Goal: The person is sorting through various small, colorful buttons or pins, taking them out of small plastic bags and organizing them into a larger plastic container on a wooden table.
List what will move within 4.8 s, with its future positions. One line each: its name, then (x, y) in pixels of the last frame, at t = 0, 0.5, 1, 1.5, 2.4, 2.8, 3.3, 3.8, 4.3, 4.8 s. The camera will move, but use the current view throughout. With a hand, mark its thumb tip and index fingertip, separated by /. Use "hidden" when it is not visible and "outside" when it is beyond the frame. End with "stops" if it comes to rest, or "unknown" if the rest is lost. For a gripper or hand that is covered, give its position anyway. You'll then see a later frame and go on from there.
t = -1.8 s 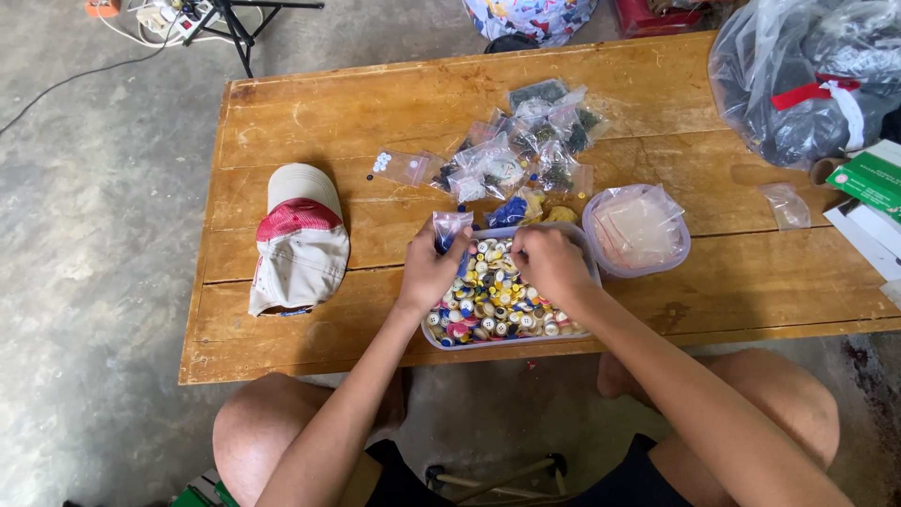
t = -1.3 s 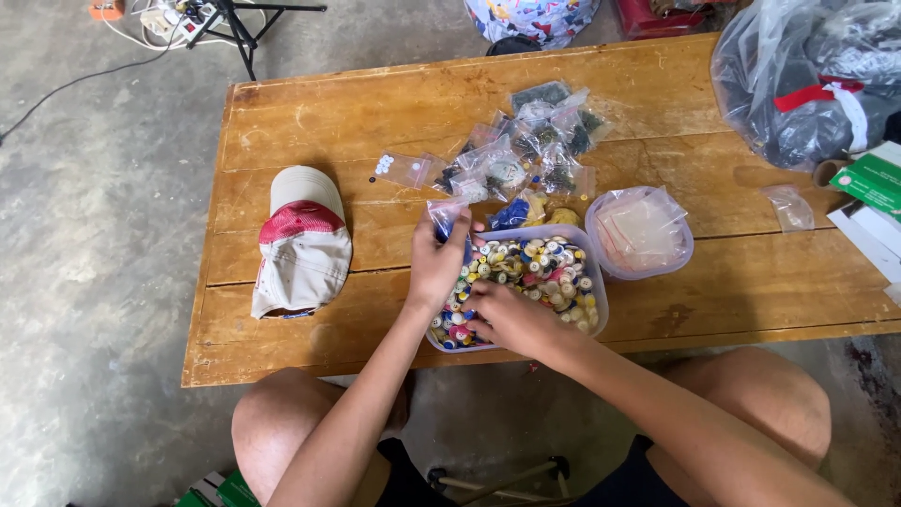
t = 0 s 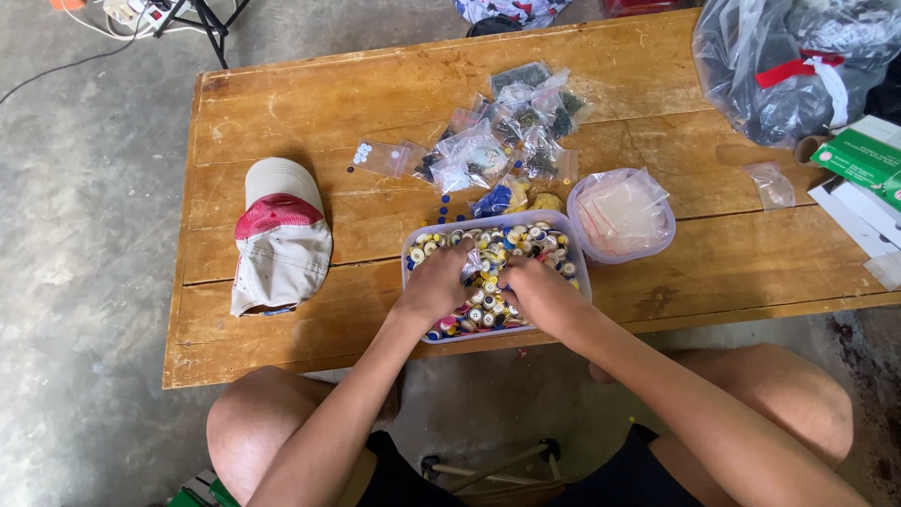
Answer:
small zip bag of blue buttons: (470, 262) (476, 268) (477, 271) (481, 278) (472, 246) (485, 251) (483, 250) (454, 232) (436, 234) (462, 229)
left hand: (476, 295)/(473, 251) (463, 293)/(474, 258) (466, 294)/(478, 261) (479, 296)/(483, 266) (495, 251)/(485, 235) (503, 251)/(496, 247) (502, 257)/(497, 264) (484, 225)/(479, 233) (460, 222)/(461, 240) (479, 213)/(478, 244)
right hand: (504, 293)/(503, 288) (506, 296)/(502, 291) (501, 292)/(499, 289) (501, 282)/(499, 278) (505, 250)/(498, 237) (501, 243)/(485, 224) (513, 244)/(482, 239) (512, 234)/(502, 224) (522, 295)/(520, 289) (482, 318)/(472, 311)

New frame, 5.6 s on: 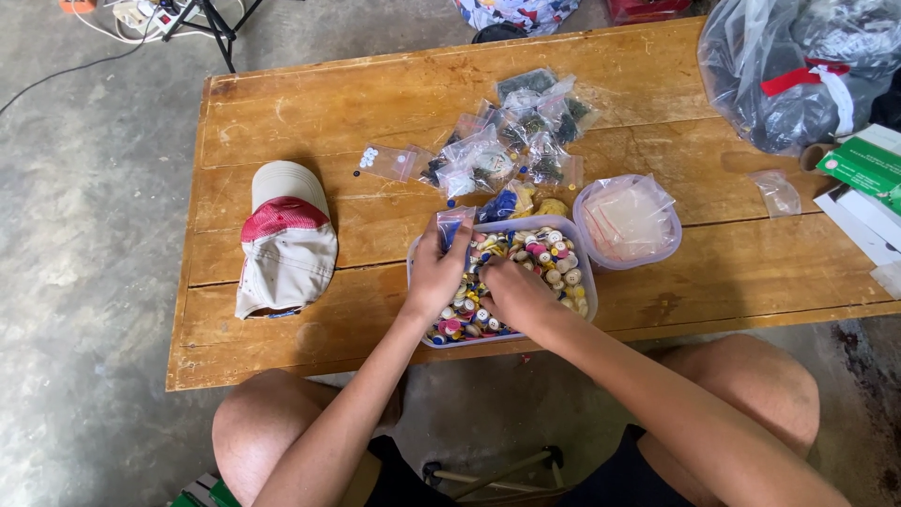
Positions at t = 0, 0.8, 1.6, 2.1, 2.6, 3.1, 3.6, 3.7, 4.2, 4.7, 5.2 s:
small zip bag of blue buttons: (453, 230) (452, 228) (477, 248) (471, 247) (471, 247) (464, 243) (466, 244) (465, 243) (460, 240) (460, 240) (477, 249)
blue buttons: hidden hidden hidden (508, 252) (505, 251) (501, 238) (495, 234) (493, 233) (497, 229) stops
left hand: (465, 220)/(474, 224) (464, 217)/(468, 224) (506, 254)/(499, 260) (501, 253)/(494, 252) (500, 252)/(497, 248) (504, 247)/(496, 237) (506, 250)/(498, 245) (501, 246)/(496, 245) (495, 234)/(490, 239) (495, 236)/(490, 241) (495, 250)/(493, 237)
right hand: (484, 299)/(484, 282) (473, 297)/(464, 284) (509, 271)/(505, 253) (513, 263)/(506, 245) (509, 260)/(503, 242) (507, 244)/(505, 228) (498, 237)/(500, 223) (498, 237)/(500, 222) (492, 242)/(497, 218) (499, 238)/(501, 221) (503, 237)/(500, 222)

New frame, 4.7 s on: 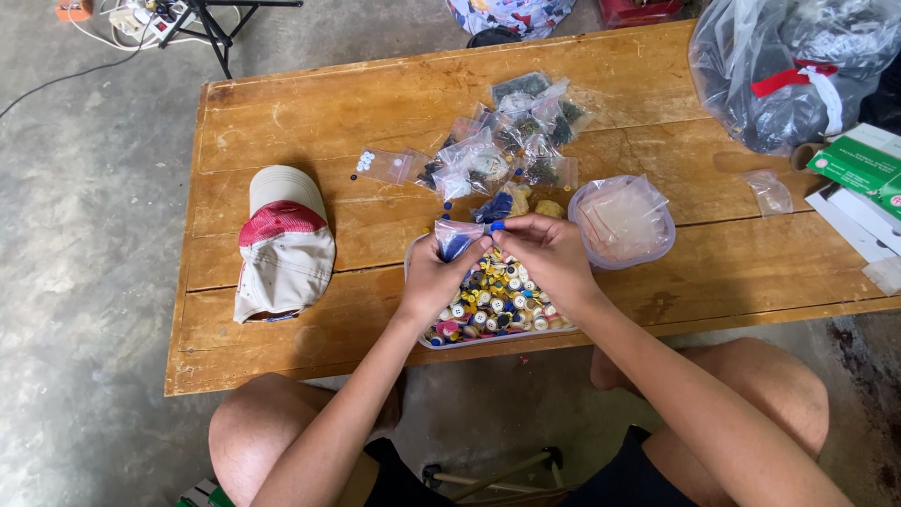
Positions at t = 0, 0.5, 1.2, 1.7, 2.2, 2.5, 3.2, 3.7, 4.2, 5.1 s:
small zip bag of blue buttons: (456, 241) (474, 249) (480, 253) (483, 250) (489, 249) (482, 244) (494, 246) (499, 186) (465, 199) (466, 191)
blue buttons: (497, 225) (496, 230) (490, 242) hidden hidden hidden hidden hidden hidden hidden
left hand: (491, 236)/(486, 242) (492, 250)/(489, 237) (494, 260)/(497, 236) (496, 258)/(498, 239) (498, 256)/(502, 239) (498, 246)/(502, 237) (503, 226)/(500, 223) (445, 218)/(443, 208) (506, 322)/(499, 299) (492, 293)/(495, 275)
right hand: (495, 239)/(497, 221) (499, 237)/(496, 222) (492, 248)/(484, 234) (497, 247)/(485, 232) (505, 247)/(487, 233) (519, 228)/(503, 219) (511, 233)/(506, 211) (506, 178)/(507, 171) (488, 212)/(490, 215) (610, 227)/(620, 228)

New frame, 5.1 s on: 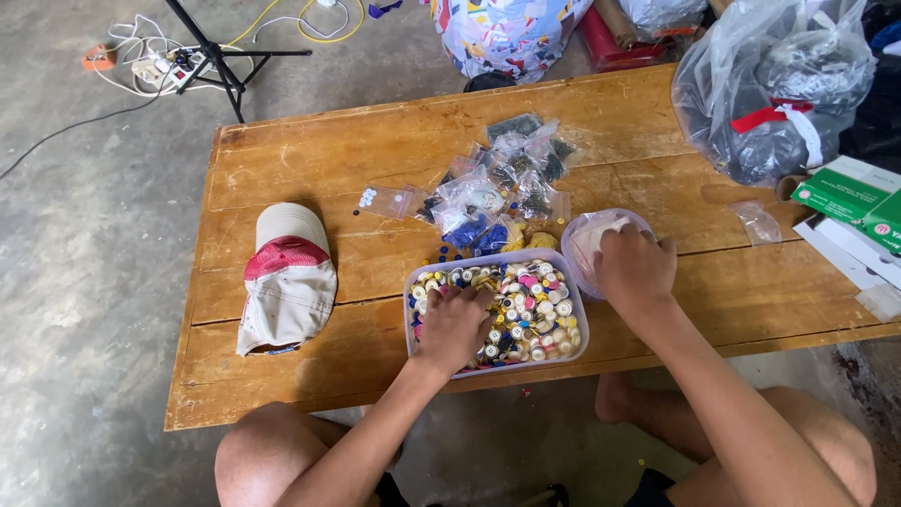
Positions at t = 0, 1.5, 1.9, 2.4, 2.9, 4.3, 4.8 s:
small clear zip bag: hidden (490, 251) (486, 242) (488, 254) (456, 296) (480, 304) (477, 295)
left hand: (489, 322)/(491, 305) (455, 245)/(468, 246) (452, 240)/(452, 234) (474, 250)/(482, 243) (441, 252)/(485, 267) (494, 322)/(484, 293) (490, 313)/(480, 283)
right hand: (602, 256)/(611, 256) (515, 247)/(518, 237) (522, 236)/(521, 234) (511, 245)/(497, 236) (490, 279)/(490, 279) (511, 295)/(508, 285) (513, 290)/(507, 275)

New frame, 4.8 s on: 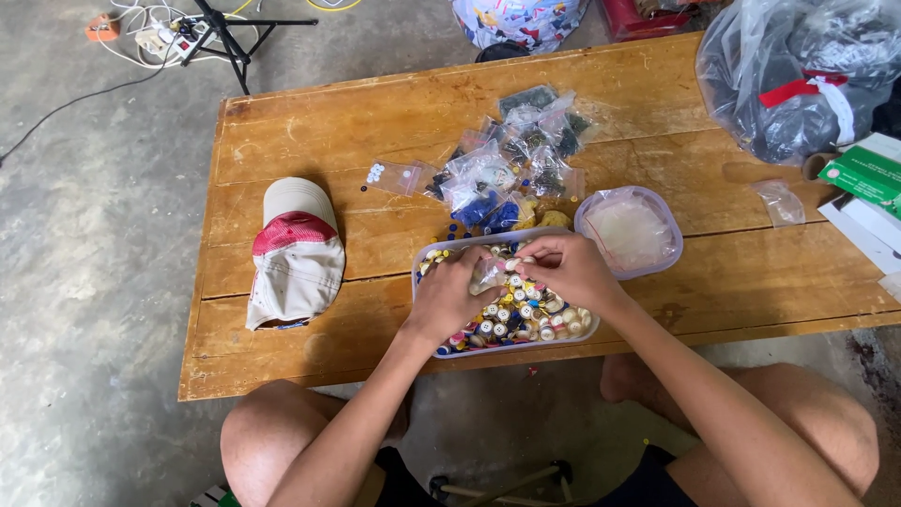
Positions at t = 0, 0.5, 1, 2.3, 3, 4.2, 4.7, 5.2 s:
small clear zip bag: (487, 276) (490, 273) (494, 270) (456, 243) (465, 256) (468, 275) stops
left hand: (499, 294)/(490, 263) (501, 292)/(496, 261) (507, 287)/(504, 253) (468, 236)/(468, 233) (480, 251)/(473, 246) (466, 296)/(462, 268) (469, 290)/(465, 269) (472, 295)/(470, 275)
right hand: (524, 271)/(518, 256) (524, 269)/(517, 256) (514, 272)/(509, 253) (504, 295)/(500, 273) (495, 279)/(493, 270) (491, 283)/(481, 275) (485, 294)/(481, 279) (484, 296)/(483, 281)

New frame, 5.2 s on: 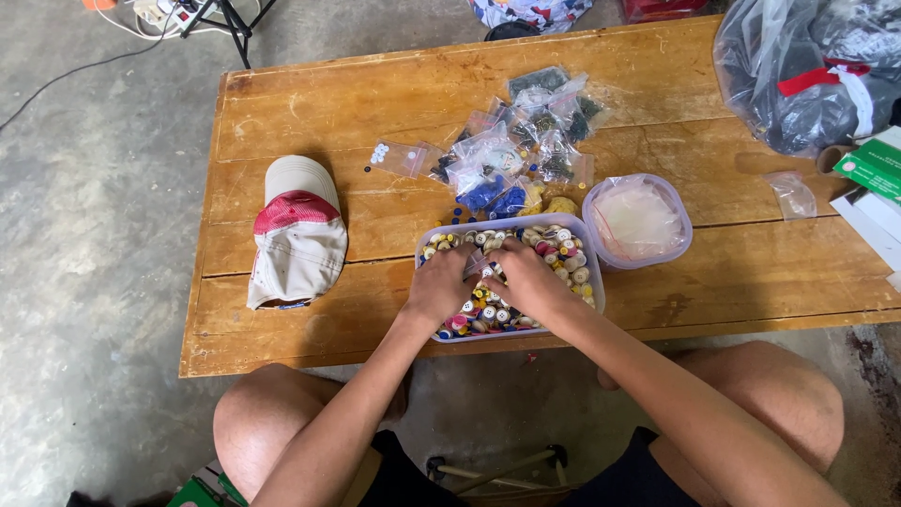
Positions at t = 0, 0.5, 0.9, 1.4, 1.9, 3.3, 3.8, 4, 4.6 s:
small clear zip bag: (474, 262) (470, 246) (472, 240) (475, 240) (490, 230) (497, 245) (502, 238) (483, 224) (452, 221)
handful of white buttons: hidden (493, 256) (502, 254) (524, 254) (538, 218) (508, 240) hidden hidden hidden
left hand: (476, 278)/(475, 258) (481, 258)/(478, 245) (496, 247)/(496, 234) (511, 239)/(511, 218) (506, 237)/(501, 219) (514, 261)/(499, 236) (525, 255)/(512, 229) (495, 223)/(484, 214) (453, 218)/(459, 210)
right hand: (489, 280)/(488, 265) (488, 259)/(487, 253) (502, 258)/(494, 259) (525, 226)/(505, 237) (542, 235)/(514, 207) (520, 240)/(498, 220) (525, 224)/(516, 210) (533, 229)/(530, 219) (547, 259)/(547, 254)

